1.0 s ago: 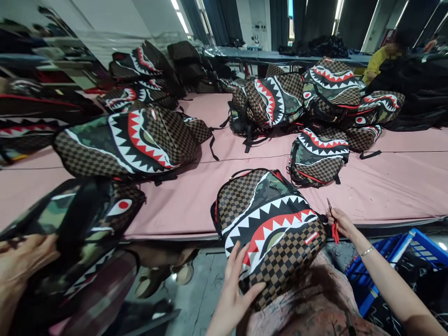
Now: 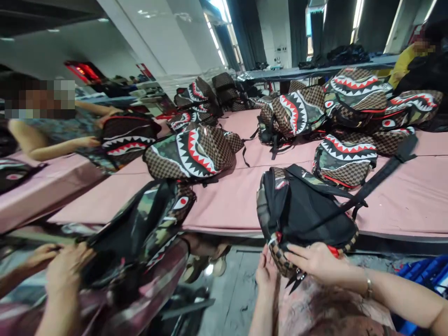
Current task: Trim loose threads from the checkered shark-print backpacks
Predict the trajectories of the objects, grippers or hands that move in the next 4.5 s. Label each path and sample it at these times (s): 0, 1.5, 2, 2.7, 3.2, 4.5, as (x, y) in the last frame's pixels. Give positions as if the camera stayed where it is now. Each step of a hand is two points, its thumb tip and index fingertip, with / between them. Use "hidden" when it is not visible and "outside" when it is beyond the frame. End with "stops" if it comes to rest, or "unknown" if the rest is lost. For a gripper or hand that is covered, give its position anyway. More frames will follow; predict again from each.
red-handled thread snips: (298, 278) (297, 240) (294, 242) (291, 238) (273, 226) (275, 245)
right hand: (302, 265)/(284, 255) (300, 241)/(296, 239) (299, 239)/(297, 241) (294, 236)/(292, 236) (268, 229)/(270, 227) (280, 244)/(276, 243)

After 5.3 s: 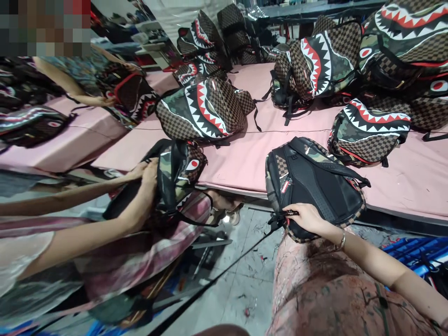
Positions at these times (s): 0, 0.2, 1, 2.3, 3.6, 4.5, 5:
red-handled thread snips: (290, 214) (299, 206) (314, 218) (335, 202) (324, 211) (330, 204) (312, 191)
right hand: (289, 216)/(283, 211) (297, 212)/(295, 205) (318, 217)/(314, 219) (334, 206)/(331, 198) (328, 213)/(323, 209) (326, 207)/(322, 204) (315, 245)/(323, 247)

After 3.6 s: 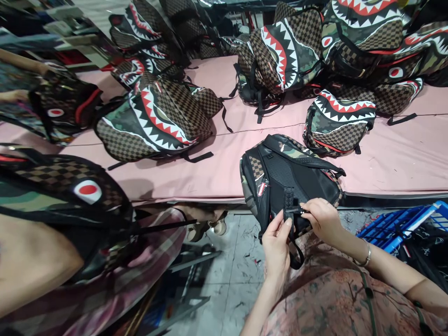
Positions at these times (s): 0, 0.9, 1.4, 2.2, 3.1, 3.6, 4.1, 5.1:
checkered shark-print backpack: (290, 183) (290, 183) (291, 192) (292, 197) (289, 192) (289, 192) (289, 192) (283, 201)
red-handled thread snips: (300, 211) (304, 203) (287, 192) (268, 179) (277, 188) (279, 193) (279, 191) (271, 184)
left hand: (291, 221)/(284, 210) (287, 221)/(283, 215) (243, 216)/(230, 207) (270, 199)/(267, 194) (266, 200)/(262, 194) (266, 200)/(263, 193) (267, 200)/(264, 194) (256, 210)/(255, 195)
right hand: (304, 214)/(299, 209) (301, 207)/(298, 204) (293, 249)/(303, 248) (266, 177)/(273, 181) (279, 190)/(279, 192) (281, 194)/(283, 196) (279, 191)/(281, 194) (269, 188)/(272, 187)

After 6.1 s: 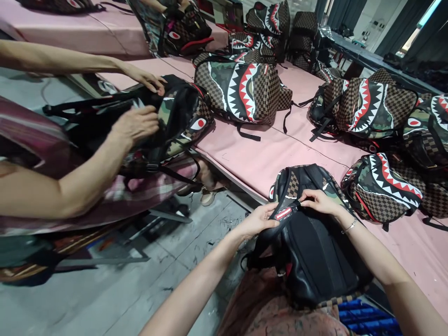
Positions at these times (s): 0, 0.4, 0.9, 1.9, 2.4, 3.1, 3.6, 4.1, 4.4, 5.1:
checkered shark-print backpack: (313, 238) (315, 239) (314, 239) (315, 239) (315, 239) (316, 239) (316, 237) (315, 237) (319, 240) (328, 239)
red-handled thread snips: (300, 203) (300, 201) (299, 201) (301, 202) (298, 207) (305, 201) (302, 198) (295, 206) (297, 207) (320, 236)
left hand: (282, 226)/(288, 205) (283, 226)/(290, 206) (283, 226)/(291, 205) (288, 227)/(296, 209) (290, 228)/(299, 211) (283, 222)/(288, 201) (282, 222)/(289, 202) (287, 223)/(293, 201) (294, 227)/(298, 200) (307, 218)/(307, 214)
right hand: (300, 205)/(302, 204) (300, 206)/(301, 205) (300, 206)/(300, 204) (301, 207)/(302, 205) (297, 213)/(297, 211) (307, 202)/(306, 198) (301, 203)/(299, 199) (297, 210)/(294, 206) (299, 213)/(297, 209) (313, 214)/(313, 222)

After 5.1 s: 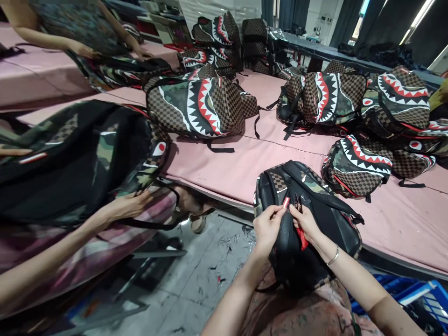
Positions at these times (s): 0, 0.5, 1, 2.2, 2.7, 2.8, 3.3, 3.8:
checkered shark-print backpack: (307, 224) (310, 224) (312, 223) (313, 226) (306, 226) (304, 226) (305, 216) (295, 214)
red-handled thread snips: (300, 224) (302, 215) (292, 221) (304, 216) (343, 211) (365, 209) (362, 245) (330, 256)
left hand: (284, 211)/(285, 208) (273, 213)/(275, 215) (278, 214)/(280, 215) (287, 226)/(286, 229) (238, 249)/(232, 239) unknown
right hand: (290, 206)/(293, 213) (302, 218)/(300, 213) (294, 228)/(292, 220) (300, 216)/(299, 218) (342, 211)/(338, 214) (355, 209)/(352, 212) (350, 243)/(347, 235) (312, 260)/(313, 248)

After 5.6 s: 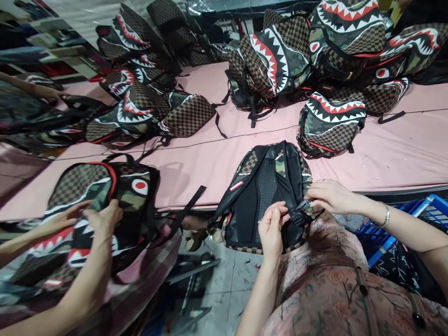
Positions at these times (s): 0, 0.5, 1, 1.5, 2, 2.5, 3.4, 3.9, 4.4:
red-handled thread snips: (307, 203) (305, 205) (305, 204) (306, 217) (302, 206) (302, 205) (305, 219) (299, 203) (297, 206)
left hand: (278, 209)/(285, 211) (281, 209)/(288, 210) (283, 209)/(288, 208) (291, 212)/(294, 213) (279, 214)/(283, 215) unknown
right hand: (309, 204)/(307, 202) (309, 204)/(308, 202) (311, 201)/(310, 202) (297, 226)/(301, 222) (304, 211)/(300, 203) (307, 206)/(304, 204) (303, 223)/(301, 211) (304, 205)/(302, 203) (304, 207)/(301, 204)

